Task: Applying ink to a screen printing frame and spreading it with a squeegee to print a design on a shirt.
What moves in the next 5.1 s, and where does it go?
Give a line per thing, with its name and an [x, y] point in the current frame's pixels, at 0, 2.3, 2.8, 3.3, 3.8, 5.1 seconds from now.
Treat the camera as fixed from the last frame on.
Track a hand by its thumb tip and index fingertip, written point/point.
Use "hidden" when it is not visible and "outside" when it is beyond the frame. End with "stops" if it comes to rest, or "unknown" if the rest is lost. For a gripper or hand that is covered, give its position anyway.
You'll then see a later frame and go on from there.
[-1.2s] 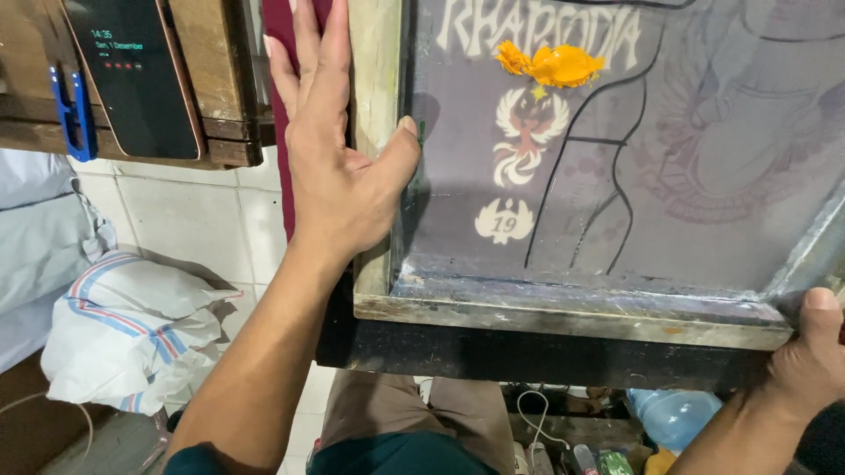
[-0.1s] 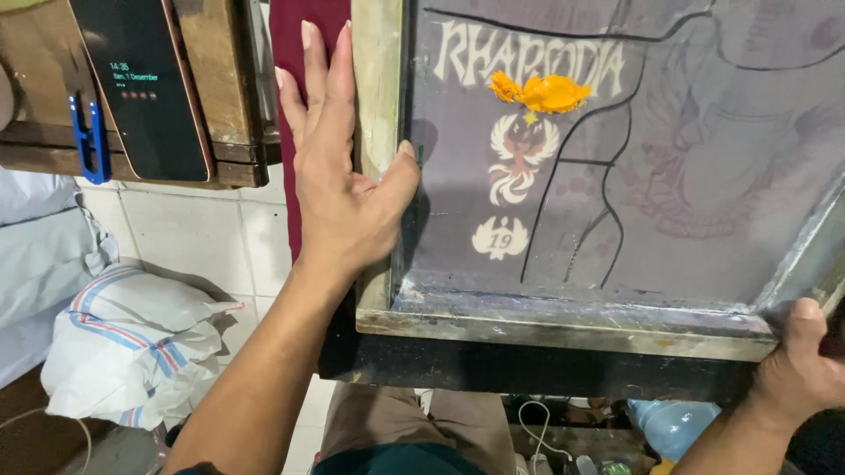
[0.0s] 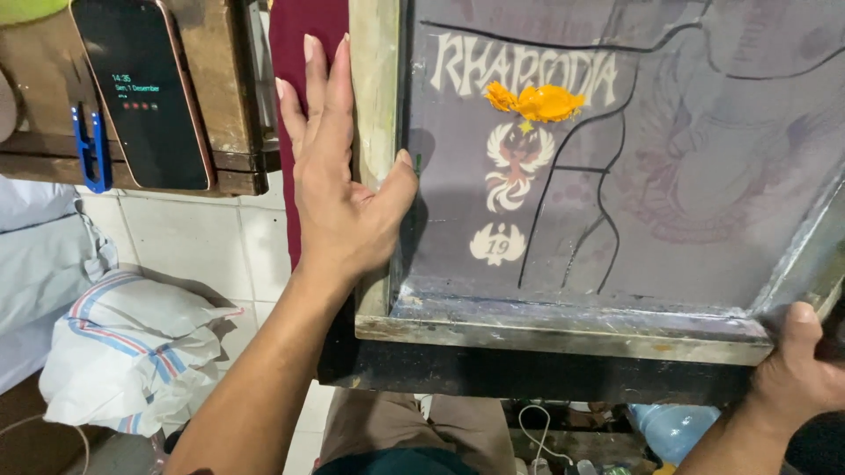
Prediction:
dark gray squeegee: hidden hidden [714, 144] [597, 70] [551, 111] [524, 253]

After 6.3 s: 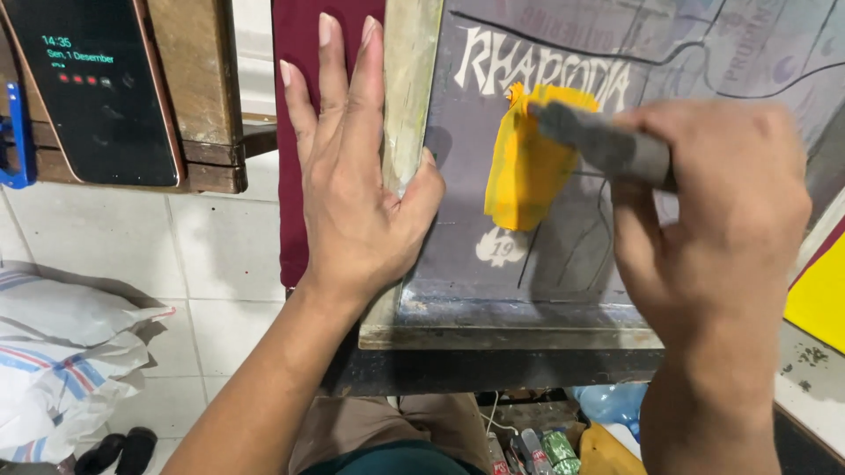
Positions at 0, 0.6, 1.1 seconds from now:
dark gray squeegee: [607, 145] [537, 235] [623, 161]
right hand: [624, 168]/[612, 151] [556, 250]/[561, 225] [637, 184]/[635, 163]

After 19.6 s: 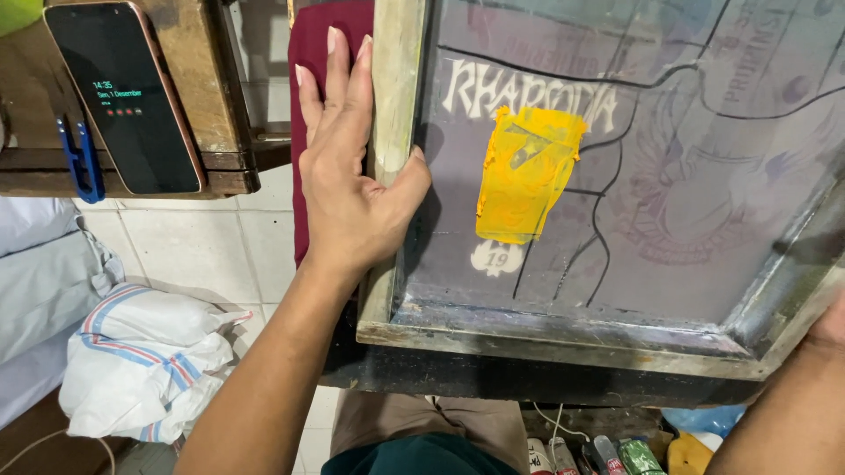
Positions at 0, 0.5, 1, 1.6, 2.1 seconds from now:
dark gray squeegee: hidden hidden [831, 160] [581, 129] [567, 123]

